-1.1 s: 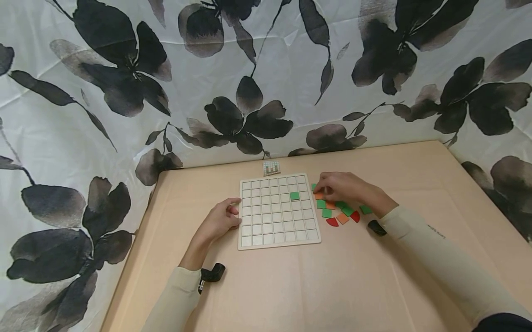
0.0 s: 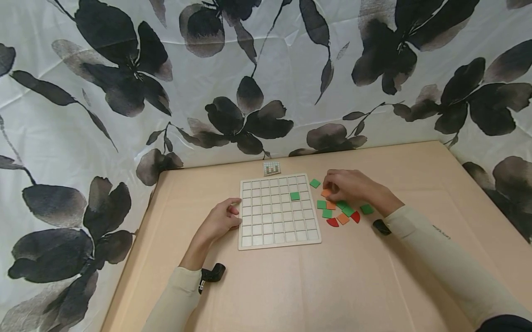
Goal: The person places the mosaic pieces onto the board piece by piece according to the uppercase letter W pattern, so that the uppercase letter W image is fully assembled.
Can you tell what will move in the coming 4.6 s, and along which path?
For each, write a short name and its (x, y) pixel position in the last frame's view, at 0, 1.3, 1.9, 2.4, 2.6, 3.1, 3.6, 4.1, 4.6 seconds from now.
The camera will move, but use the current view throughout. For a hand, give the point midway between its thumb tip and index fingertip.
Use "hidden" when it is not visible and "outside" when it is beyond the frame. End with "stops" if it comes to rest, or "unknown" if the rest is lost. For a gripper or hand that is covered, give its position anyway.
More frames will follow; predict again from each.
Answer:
orange square tile: (326, 193) (326, 191) (321, 190) (312, 193) (308, 194) (303, 199) (297, 204) stops
right hand: (326, 196) (327, 193) (321, 192) (313, 194) (309, 196) (301, 200) (295, 206) stops

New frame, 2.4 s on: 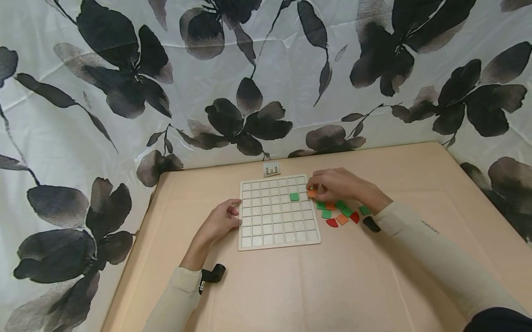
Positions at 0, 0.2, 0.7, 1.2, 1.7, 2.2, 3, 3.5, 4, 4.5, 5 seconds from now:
orange square tile: (312, 194) (308, 195) (302, 200) (296, 205) stops
right hand: (312, 194) (308, 196) (301, 201) (294, 207) (294, 208) (294, 205) (307, 200) (317, 201) (318, 188) (314, 185) (319, 189)

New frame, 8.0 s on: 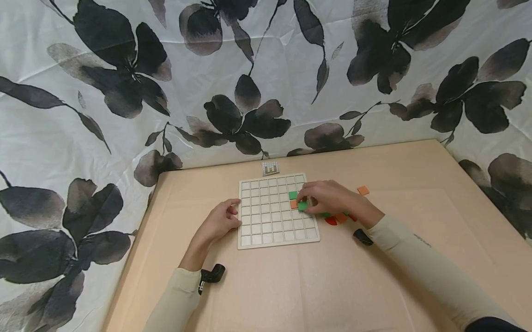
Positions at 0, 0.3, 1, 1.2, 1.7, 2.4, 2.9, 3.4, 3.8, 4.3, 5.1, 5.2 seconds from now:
right hand: (301, 209) (296, 211) (294, 215) (294, 215) (298, 214) (304, 209) (322, 212) (333, 217) (334, 215) (332, 218) stops

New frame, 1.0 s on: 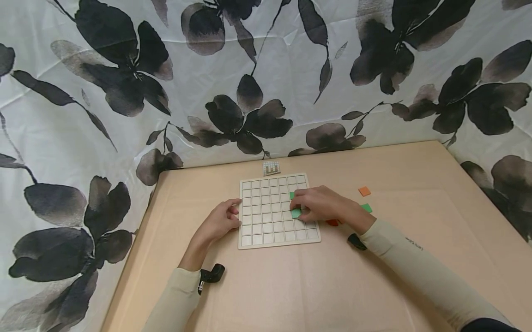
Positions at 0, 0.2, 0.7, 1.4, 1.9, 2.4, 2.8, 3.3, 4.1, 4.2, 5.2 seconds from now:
right hand: (295, 215) (295, 215) (300, 215) (305, 210) (324, 213) (334, 218) (335, 216) (333, 219) (331, 218) (331, 218) (330, 222)

